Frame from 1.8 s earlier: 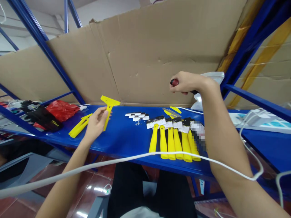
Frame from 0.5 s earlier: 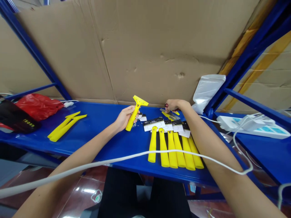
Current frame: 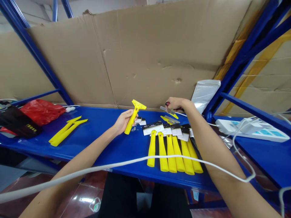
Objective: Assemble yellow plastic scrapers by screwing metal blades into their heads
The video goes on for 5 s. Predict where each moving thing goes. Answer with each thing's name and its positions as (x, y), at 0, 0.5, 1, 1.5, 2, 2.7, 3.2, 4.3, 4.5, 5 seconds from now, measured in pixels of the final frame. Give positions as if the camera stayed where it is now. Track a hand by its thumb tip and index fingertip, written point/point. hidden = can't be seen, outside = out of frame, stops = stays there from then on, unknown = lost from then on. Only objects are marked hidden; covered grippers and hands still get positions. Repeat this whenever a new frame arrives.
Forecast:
yellow plastic scraper body: (134, 116) (134, 117) (134, 125) (132, 129) (130, 130) (130, 128) (129, 129) (128, 126) (129, 128) (130, 132)
red and black screwdriver: (175, 107) (180, 93) (159, 106) (157, 110) (161, 108) (175, 112) (173, 106) (153, 109) (155, 114) (160, 121)
metal scraper blade: (167, 111) (162, 93) (146, 111) (144, 115) (142, 115) (138, 112) (138, 112) (134, 111) (134, 111) (140, 116)
yellow plastic clamp plate: (174, 115) (174, 115) (174, 115) (174, 115) (174, 115) (172, 116) (166, 111) (129, 105) (135, 107) (139, 116)
left hand: (135, 112)/(137, 112) (136, 112)/(138, 112) (143, 117)/(142, 116) (144, 116)/(142, 118) (143, 115)/(141, 122) (140, 112)/(139, 121) (139, 112)/(139, 121) (134, 108)/(133, 115) (139, 112)/(138, 117) (143, 116)/(143, 122)
right hand: (167, 112)/(168, 111) (162, 94)/(164, 94) (146, 110)/(147, 110) (142, 115)/(149, 115) (144, 110)/(151, 113) (166, 116)/(169, 114) (165, 110)/(163, 109) (136, 105)/(139, 107) (137, 114)/(144, 114) (141, 124)/(145, 119)

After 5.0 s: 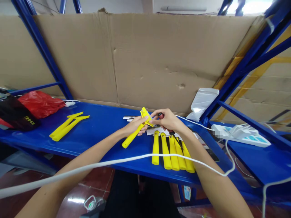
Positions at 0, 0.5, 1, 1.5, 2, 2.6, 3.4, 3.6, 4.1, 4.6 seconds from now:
yellow plastic scraper body: (137, 130) (137, 131) (137, 131) (136, 131) (137, 132) (137, 133) (143, 119) (144, 118) (138, 117) (136, 117)
red and black screwdriver: (166, 122) (166, 123) (167, 123) (167, 123) (167, 123) (167, 123) (168, 121) (167, 119) (173, 113) (177, 109)
metal scraper blade: (148, 116) (149, 116) (150, 117) (150, 117) (151, 118) (151, 118) (154, 111) (152, 110) (144, 100) (144, 101)
yellow plastic clamp plate: (147, 116) (148, 118) (149, 118) (149, 118) (149, 119) (149, 119) (152, 113) (151, 112) (144, 103) (143, 103)
left hand: (151, 116)/(148, 122) (151, 118)/(147, 123) (153, 121)/(146, 125) (152, 121)/(148, 124) (153, 121)/(148, 125) (154, 122)/(148, 126) (151, 122)/(147, 109) (148, 119)/(151, 112) (145, 106)/(144, 110) (143, 106)/(142, 110)
right hand: (147, 123)/(150, 119) (149, 118)/(152, 120) (147, 119)/(152, 120) (148, 120)/(149, 118) (149, 121)/(150, 118) (149, 121)/(151, 121) (152, 115)/(155, 116) (150, 112)/(152, 112) (159, 101)/(160, 107) (168, 98)/(170, 103)

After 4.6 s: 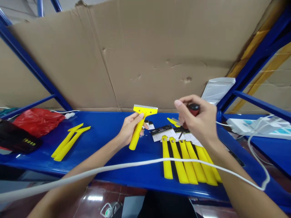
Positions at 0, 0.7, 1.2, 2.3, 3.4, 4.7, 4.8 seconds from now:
yellow plastic scraper body: (139, 126) (133, 131) (134, 134) (136, 137) stops
red and black screwdriver: (190, 115) (170, 120) (166, 121) (175, 117) (174, 118) (157, 112) (157, 112)
metal scraper blade: (146, 107) (140, 114) (142, 117) (145, 121) (146, 122) stops
yellow plastic clamp plate: (145, 110) (140, 117) (142, 120) (145, 124) (145, 125) stops
left hand: (145, 114)/(145, 116) (139, 119)/(140, 120) (141, 122)/(142, 122) (144, 125)/(145, 126) (144, 126)/(147, 126) (144, 127)/(145, 130) (145, 127)/(146, 130)
right hand: (175, 102)/(179, 107) (173, 111)/(179, 111) (165, 122)/(173, 117) (175, 116)/(186, 111) (173, 116)/(183, 111) (153, 119)/(154, 100) (154, 120)/(155, 98)

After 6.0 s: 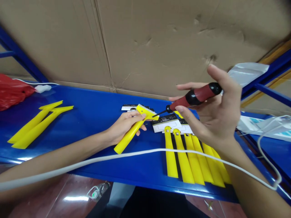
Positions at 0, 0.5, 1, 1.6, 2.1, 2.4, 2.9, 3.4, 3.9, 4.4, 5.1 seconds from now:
yellow plastic scraper body: (134, 130) (132, 125) (129, 117) (130, 119) (132, 123) (132, 126) (133, 130) stops
red and black screwdriver: (187, 101) (204, 93) (182, 102) (179, 103) (215, 88) (211, 89) (189, 98) (188, 99) (188, 99) (189, 98) (193, 96)
metal scraper blade: (149, 110) (146, 104) (138, 96) (139, 98) (145, 104) (149, 108) (154, 114) stops
yellow plastic clamp plate: (148, 113) (145, 107) (137, 100) (138, 102) (144, 107) (148, 111) (152, 117) stops
small metal screw: (153, 116) (150, 110) (143, 101) (144, 104) (149, 110) (153, 114) (157, 121) stops
small metal screw: hidden hidden hidden (145, 122) (153, 100) (151, 101) (145, 112) (145, 114) (145, 114) (145, 114) (149, 114)
left hand: (147, 115)/(148, 118) (144, 110)/(146, 112) (137, 103)/(139, 103) (138, 104)/(140, 104) (143, 109)/(145, 110) (146, 113)/(149, 115) (151, 118)/(154, 121) (150, 117)/(153, 121) (151, 118)/(152, 121) (150, 119)/(153, 121) (152, 118)/(150, 123)
right hand: (172, 115)/(208, 73) (182, 104)/(219, 77) (170, 109)/(191, 92) (167, 111)/(187, 94) (208, 86)/(242, 77) (207, 89)/(239, 77) (184, 99)/(207, 87) (180, 103)/(205, 86) (181, 102)/(205, 86) (182, 100)/(205, 86) (186, 95)/(207, 83)

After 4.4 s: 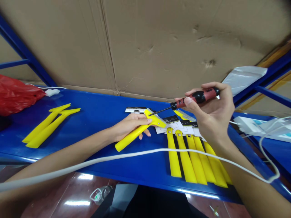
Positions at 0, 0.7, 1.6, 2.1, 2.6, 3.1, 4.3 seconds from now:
yellow plastic scraper body: (137, 131) (139, 130) (138, 131) (137, 131) (136, 126) (153, 111) (162, 119)
red and black screwdriver: (190, 101) (194, 98) (265, 81) (262, 79) (260, 77) (224, 93) (207, 104)
metal scraper blade: (157, 116) (158, 115) (157, 116) (155, 115) (153, 110) (179, 102) (189, 114)
yellow plastic clamp plate: (156, 119) (157, 118) (156, 119) (154, 118) (151, 113) (175, 104) (183, 117)
small metal screw: (159, 122) (160, 122) (159, 123) (158, 120) (155, 117) hidden hidden
left hand: (153, 120)/(156, 122) (155, 119)/(153, 124) (151, 113)/(156, 121) (151, 114)/(155, 120) (148, 111)/(153, 116) (176, 101)/(167, 112) (170, 125)/(181, 117)
right hand: (183, 102)/(205, 89) (187, 97)/(207, 87) (276, 67)/outside unknown

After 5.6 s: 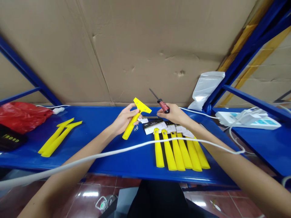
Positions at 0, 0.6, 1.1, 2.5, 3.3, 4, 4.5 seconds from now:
yellow plastic scraper body: (134, 119) (132, 121) (136, 128) (137, 131) (137, 131) (136, 126) (136, 127)
red and black screwdriver: (162, 104) (155, 98) (181, 90) (167, 97) (165, 98) (160, 102) (159, 102)
metal scraper blade: (151, 117) (149, 106) (162, 95) (150, 108) (149, 110) (149, 112) (149, 112)
yellow plastic clamp plate: (142, 106) (141, 107) (149, 117) (152, 122) (151, 121) (147, 114) (147, 115)
left hand: (141, 111)/(139, 107) (138, 113)/(136, 107) (146, 121)/(145, 116) (148, 124)/(149, 120) (147, 124)/(148, 120) (147, 115)/(144, 113) (146, 115)/(145, 114)
right hand: (157, 114)/(159, 114) (152, 110)/(154, 107) (162, 98)/(174, 98) (152, 108)/(162, 107) (150, 110)/(160, 108) (150, 112)/(156, 111) (146, 114)/(155, 111)

